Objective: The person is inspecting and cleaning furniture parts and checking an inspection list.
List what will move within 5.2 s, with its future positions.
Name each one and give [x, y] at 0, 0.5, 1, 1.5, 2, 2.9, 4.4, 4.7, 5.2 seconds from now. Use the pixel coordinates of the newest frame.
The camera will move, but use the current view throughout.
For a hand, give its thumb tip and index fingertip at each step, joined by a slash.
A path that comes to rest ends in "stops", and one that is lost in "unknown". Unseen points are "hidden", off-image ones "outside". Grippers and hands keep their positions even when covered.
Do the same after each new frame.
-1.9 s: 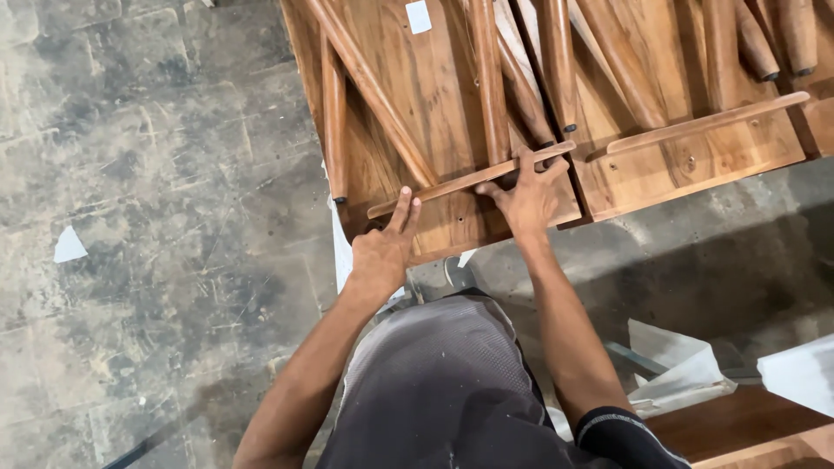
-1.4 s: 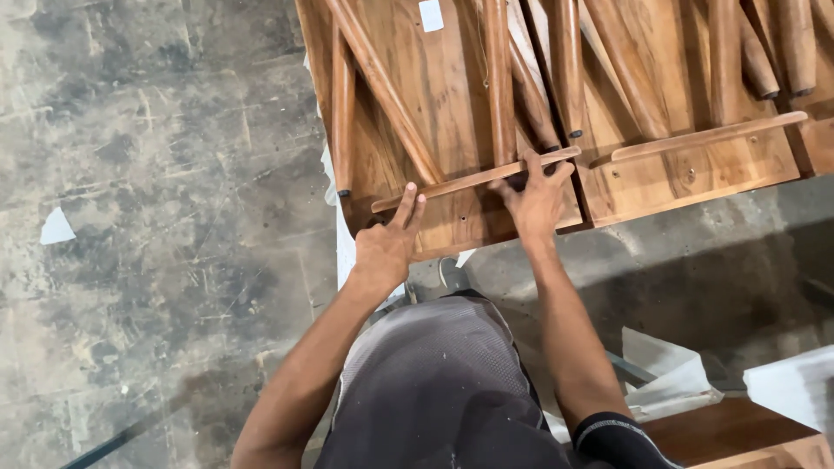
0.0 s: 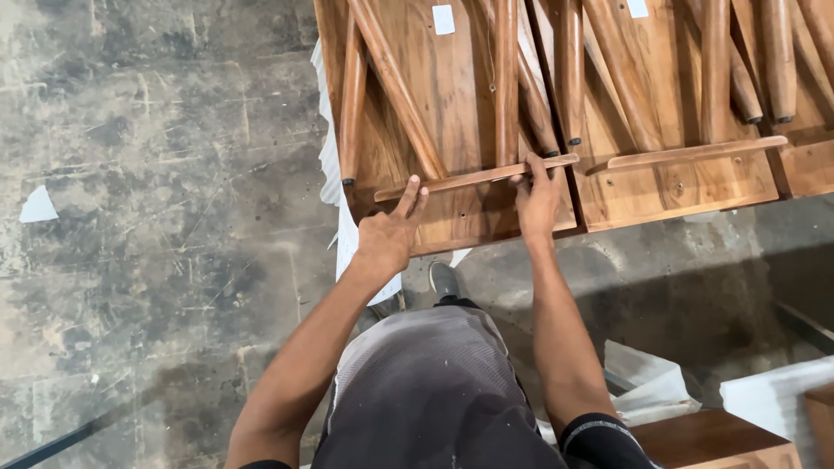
white sheet of printed labels: [384, 289] [436, 244] [435, 223] [343, 265] [373, 235] [447, 266] [343, 295] [341, 292] [357, 307]
left hand: [394, 240]/[422, 189] [397, 229]/[369, 165] [410, 255]/[405, 219] [345, 304]/[319, 282] [365, 276]/[351, 255] [435, 297]/[450, 257] [334, 330]/[316, 290] [329, 324]/[315, 282] [333, 338]/[328, 292]
right hand: [520, 181]/[527, 154] [506, 254]/[534, 189] [503, 227]/[530, 185] [419, 54]/[447, 13] [451, 180]/[444, 132] [457, 285]/[458, 265] [514, 248]/[490, 210] [509, 237]/[496, 209] [503, 243]/[501, 211]

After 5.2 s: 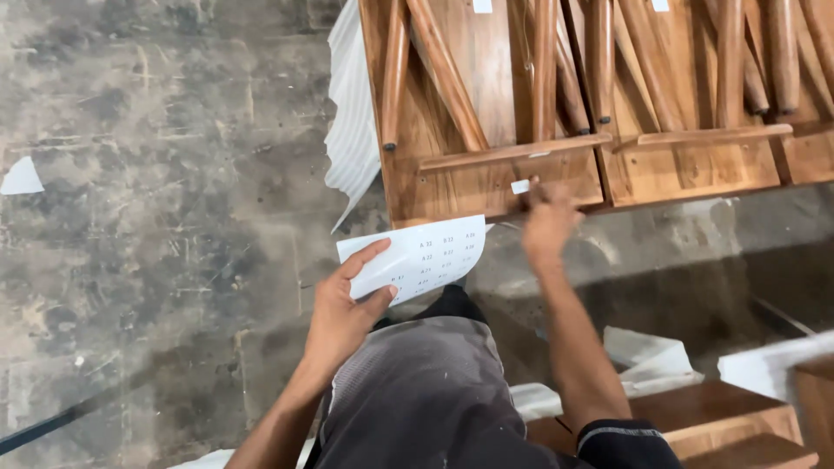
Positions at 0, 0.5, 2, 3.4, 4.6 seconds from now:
white sheet of printed labels: [417, 259] [520, 241] [720, 226] [733, 233] [732, 230]
small white sticker: hidden hidden [752, 144] [750, 143] [735, 145]
left hand: [394, 289]/[389, 244] [491, 271]/[491, 246] [696, 246]/[697, 211] [715, 258]/[705, 223] [713, 259]/[706, 222]
right hand: [532, 219]/[531, 188] [561, 252]/[573, 228] [737, 151]/[740, 148] [727, 145]/[742, 136] [708, 151]/[737, 137]

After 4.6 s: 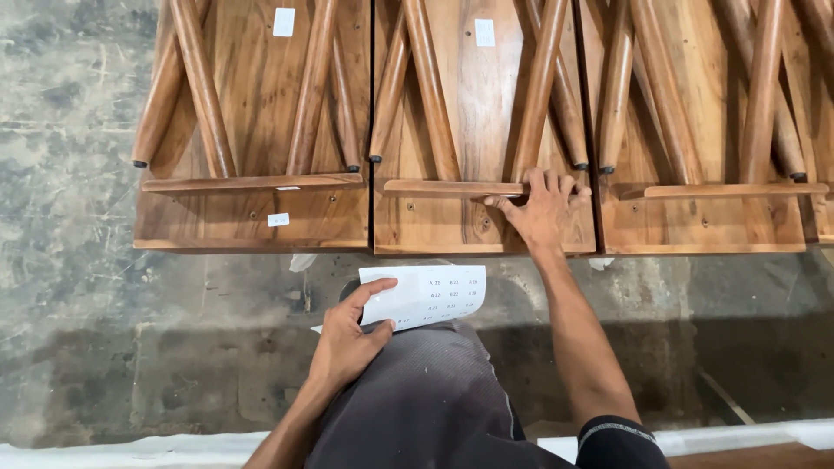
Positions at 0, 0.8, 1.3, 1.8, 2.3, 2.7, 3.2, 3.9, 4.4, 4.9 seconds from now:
white sheet of printed labels: [424, 294] [430, 284] [436, 275] [422, 231] [422, 255] [411, 251] [365, 254] [359, 253] [369, 245] [388, 253]
left hand: [390, 325]/[394, 282] [398, 313]/[399, 271] [401, 305]/[405, 267] [417, 300]/[409, 241] [408, 271]/[413, 239] [385, 272]/[383, 236] [337, 281]/[332, 248] [329, 280]/[326, 247] [332, 270]/[335, 236] [343, 270]/[351, 236]
right hand: [485, 200]/[526, 188] [511, 198]/[526, 183] [533, 206]/[527, 185] [417, 271]/[416, 245] [422, 271]/[424, 253] [479, 252]/[477, 242] [508, 218]/[505, 210] [517, 254]/[510, 213] [517, 251]/[517, 211] [499, 246]/[497, 229]

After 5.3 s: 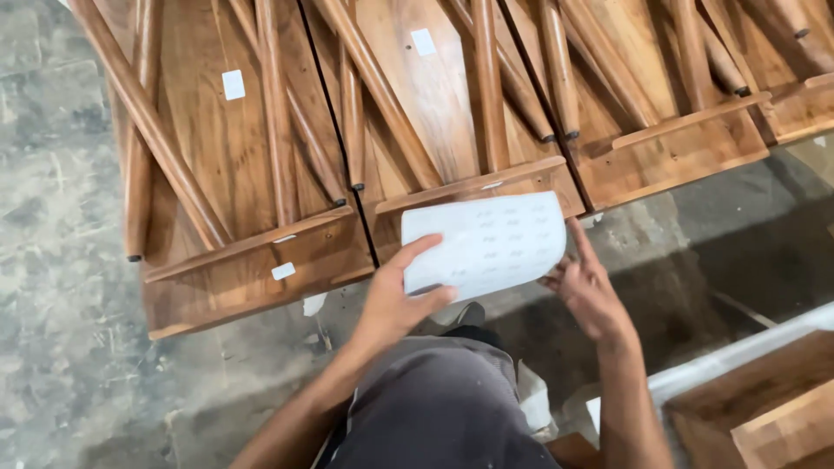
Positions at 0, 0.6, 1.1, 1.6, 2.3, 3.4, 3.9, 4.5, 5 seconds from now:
white sheet of printed labels: [485, 245] [517, 283] [489, 273] [521, 226] [678, 207] stops
small white sticker: hidden hidden hidden hidden [784, 138] [766, 109] [758, 109] [740, 117] [739, 117]
left hand: [452, 291]/[443, 241] [497, 314]/[513, 278] [476, 311]/[483, 273] [504, 254]/[505, 223] [666, 229]/[664, 194] [670, 234]/[659, 205] [668, 233]/[658, 205] [674, 227]/[659, 199] [670, 233]/[657, 206]
right hand: [560, 265]/[573, 224] [582, 263]/[587, 244] [496, 188]/[512, 161] [573, 217]/[572, 200] [724, 169]/[732, 160] [702, 127]/[737, 118] [703, 126]/[714, 106] [684, 134]/[717, 110] [681, 134]/[711, 111]

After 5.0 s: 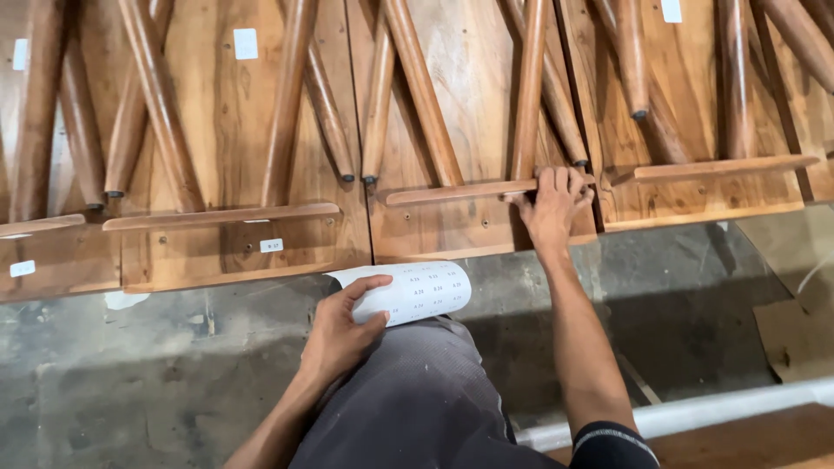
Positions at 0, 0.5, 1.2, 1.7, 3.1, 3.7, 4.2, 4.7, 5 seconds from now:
white sheet of printed labels: [407, 290] [409, 295] [418, 295] [344, 280] [366, 273] [345, 262] [345, 263] [350, 264] [355, 271]
left hand: [386, 314]/[387, 280] [383, 317]/[387, 283] [391, 318]/[394, 280] [330, 318]/[322, 284] [358, 290]/[363, 238] [322, 282]/[315, 238] [323, 285]/[313, 242] [325, 281]/[319, 238] [329, 280]/[326, 237]
right hand: [504, 195]/[539, 176] [524, 193]/[541, 176] [529, 190]/[553, 171] [443, 266]/[460, 229] [378, 289]/[378, 276] [520, 223]/[519, 218] [516, 225]/[525, 217] [513, 260]/[510, 216] [517, 250]/[515, 214]

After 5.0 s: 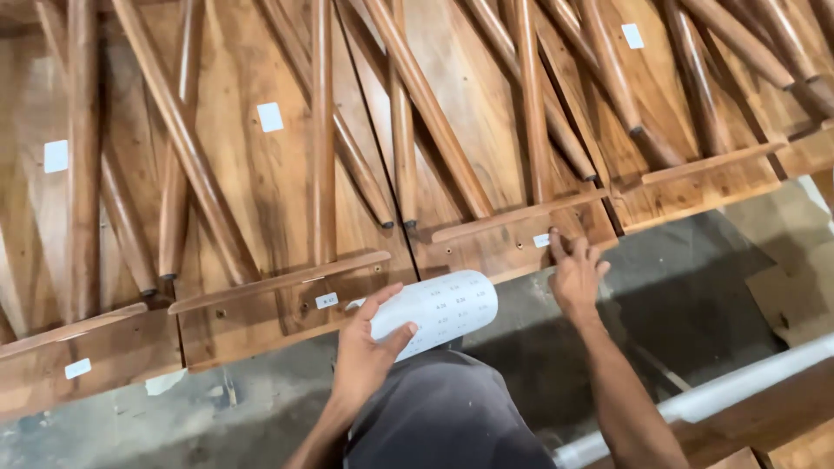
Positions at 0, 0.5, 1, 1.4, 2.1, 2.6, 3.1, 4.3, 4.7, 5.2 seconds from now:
white sheet of printed labels: [434, 311] [450, 311] [586, 284] [703, 271] [731, 224] [756, 240] [753, 235] stops
small white sticker: hidden hidden hidden hidden [744, 171] [730, 164] [734, 165] [731, 165] stops
left hand: [412, 324]/[400, 284] [426, 322]/[418, 287] [573, 305]/[569, 235] [705, 292]/[707, 225] [722, 232]/[715, 196] [750, 253]/[728, 221] [747, 247]/[726, 216] [745, 242]/[725, 215] [742, 246]/[720, 218] [743, 251]/[721, 225]
right hand: [550, 266]/[543, 233] [533, 316]/[535, 273] [622, 292]/[633, 266] [720, 280]/[723, 262] [746, 174]/[752, 171] [732, 166]/[739, 165] [735, 167]/[744, 166] [729, 167]/[741, 147] [716, 172]/[736, 156] [731, 168]/[736, 152]

